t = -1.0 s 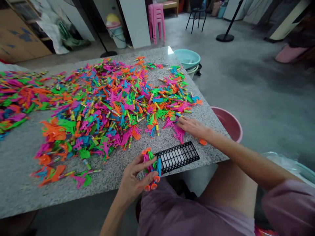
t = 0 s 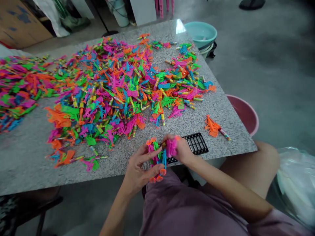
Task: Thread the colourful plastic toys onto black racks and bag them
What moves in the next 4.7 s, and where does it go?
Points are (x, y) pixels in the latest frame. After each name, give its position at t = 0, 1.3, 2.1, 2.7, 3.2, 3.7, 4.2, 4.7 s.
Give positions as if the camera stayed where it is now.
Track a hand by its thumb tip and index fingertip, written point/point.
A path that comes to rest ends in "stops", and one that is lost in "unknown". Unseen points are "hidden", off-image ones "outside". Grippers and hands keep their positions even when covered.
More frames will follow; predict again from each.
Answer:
pink plastic toy: (172, 147) (163, 156) (166, 152) hidden hidden hidden hidden hidden
orange plastic toy: (214, 127) (194, 164) (172, 164) (175, 168) (176, 167) (177, 161) (178, 160) (177, 168)
pink plastic toy: (176, 112) (176, 112) (176, 112) (174, 123) (178, 133) (179, 141) (167, 149) (170, 153)
left hand: (163, 165)/(162, 149) (171, 159)/(164, 142) (173, 162)/(165, 142) (172, 160)/(164, 141) (170, 160)/(164, 141) (170, 161)/(163, 141) (169, 161)/(162, 141) (155, 149)/(166, 145)
right hand: (167, 148)/(164, 145) (181, 160)/(183, 156) (173, 165)/(169, 161) (177, 125)/(174, 124) (180, 120)/(179, 124) (170, 147)/(166, 141) (169, 147)/(163, 143) (196, 106)/(189, 108)

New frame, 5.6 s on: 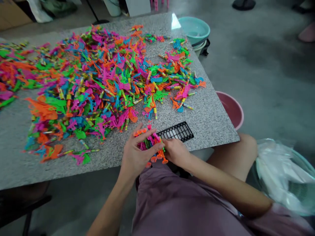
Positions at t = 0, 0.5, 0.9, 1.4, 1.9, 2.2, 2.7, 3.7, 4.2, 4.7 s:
orange and green plastic toy: (162, 152) (166, 155) (165, 139) (163, 141) (165, 146) hidden hidden hidden hidden hidden
blue and orange plastic toy: (176, 104) (177, 109) (163, 131) (159, 134) (160, 128) (163, 129) hidden hidden hidden hidden
orange plastic toy: hidden hidden hidden hidden (184, 114) (182, 101) (179, 137) (161, 150) stops
pink and orange plastic toy: (185, 92) (185, 92) (185, 92) (185, 92) (186, 110) (195, 99) (195, 99) (189, 104) (187, 106) hidden
left hand: (162, 143)/(156, 131) (164, 148)/(156, 132) (163, 150)/(155, 132) (163, 149)/(161, 136) (146, 141)/(155, 136) (166, 153)/(168, 137) (166, 160)/(166, 147) (158, 153)/(166, 139) (158, 154)/(166, 142) (157, 154)/(165, 143)
right hand: (164, 153)/(161, 149) (183, 118)/(186, 116) (158, 136)/(156, 135) (159, 136)/(156, 134) (196, 112)/(193, 111) (185, 110)/(184, 111) (168, 149)/(170, 146) (187, 104)/(185, 103) (183, 118)/(180, 117) unknown

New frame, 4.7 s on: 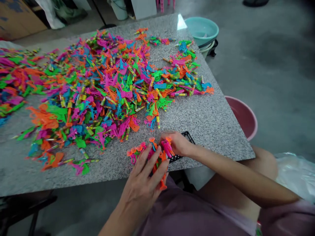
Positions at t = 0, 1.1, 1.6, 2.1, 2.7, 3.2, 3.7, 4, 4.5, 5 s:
black plastic rack: (170, 150) (163, 159) (162, 158) (161, 161) (158, 164) (162, 163) (161, 162) (160, 162) (159, 160) (156, 160)
green and orange plastic toy: (154, 110) (165, 131) (175, 167) (149, 189) (145, 185) hidden hidden hidden hidden hidden
blue and pink plastic toy: (151, 121) (151, 121) (151, 121) (151, 121) (147, 130) (168, 142) (163, 146) (157, 153) (155, 153) hidden
green plastic toy: (164, 103) (164, 103) (164, 103) (164, 103) (164, 103) (164, 103) (164, 103) (164, 103) (164, 103) (164, 113)
left hand: (159, 174)/(169, 162) (150, 176)/(158, 168) (154, 175)/(162, 162) (157, 173)/(162, 160) (152, 183)/(159, 169) (153, 180)/(158, 169) (150, 181)/(157, 170) (152, 180)/(158, 168) (156, 180)/(163, 169) (154, 177)/(162, 164)

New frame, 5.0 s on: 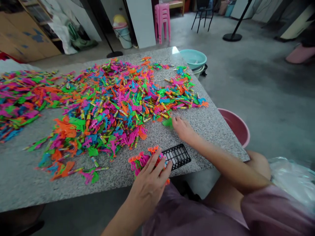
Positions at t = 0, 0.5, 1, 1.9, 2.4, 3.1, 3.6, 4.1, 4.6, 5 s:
black plastic rack: (165, 160) (165, 159) (165, 160) (164, 160) (164, 160) (162, 159) stops
green plastic toy: (168, 122) (178, 133) (176, 152) (167, 162) (165, 163) (164, 162) (163, 161) hidden hidden hidden
pink and orange plastic toy: hidden hidden hidden hidden (189, 126) (175, 146) (162, 150) (161, 155) hidden hidden
green and orange plastic toy: hidden hidden hidden hidden hidden (168, 115) (168, 115) (168, 115) (170, 128) (183, 143)
left hand: (164, 175)/(171, 163) (165, 174)/(169, 160) (167, 175)/(168, 161) (169, 170)/(170, 162) (166, 173)/(169, 166) (167, 173)/(167, 167) (166, 174)/(166, 167) (166, 175)/(166, 167) stops
right hand: (176, 124)/(174, 122) (183, 128)/(181, 130) (169, 167)/(171, 158) (177, 135)/(173, 132) (201, 135)/(199, 136) (170, 152)/(170, 150) (160, 153)/(161, 151) (161, 144)/(159, 140) (182, 134)/(179, 133) (184, 151)/(187, 149)

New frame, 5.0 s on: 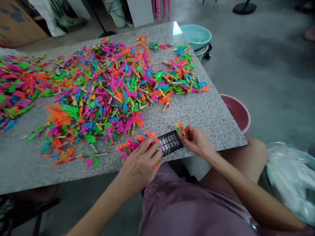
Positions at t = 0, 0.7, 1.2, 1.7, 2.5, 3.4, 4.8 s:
green and orange plastic toy: (180, 129) (170, 150) (158, 148) (158, 148) hidden hidden hidden
orange plastic toy: (166, 99) (166, 99) (166, 99) (171, 105) (155, 135) (153, 135) hidden
green and orange plastic toy: hidden hidden hidden (176, 103) (175, 105) (190, 118) (160, 147)
left hand: (160, 161)/(161, 155) (161, 161)/(162, 153) (162, 159)/(165, 151) (161, 160)/(164, 152) (162, 160)/(166, 152) (161, 161)/(165, 154) (157, 158)/(167, 150)
right hand: (181, 138)/(183, 136) (166, 155)/(167, 154) (167, 121)/(163, 118) (179, 113)/(180, 109) (161, 134)/(157, 133) (185, 127)/(187, 127) (197, 101)/(195, 94)

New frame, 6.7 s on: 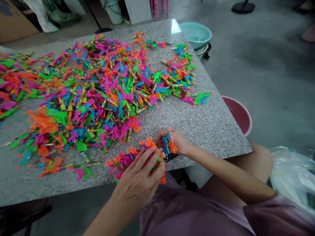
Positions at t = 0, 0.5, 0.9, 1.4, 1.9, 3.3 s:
blue and orange plastic toy: (168, 141) (156, 142) hidden hidden hidden hidden
green and blue plastic toy: (202, 98) (202, 98) (196, 109) (185, 112) (172, 157) (167, 158)
pink plastic toy: (189, 100) (189, 100) (189, 100) (189, 100) (189, 100) (185, 130)
left hand: (158, 175)/(164, 164) (159, 174)/(166, 163) (160, 174)/(166, 162) (160, 174)/(168, 163) (159, 174)/(166, 161) (167, 170)/(167, 159)

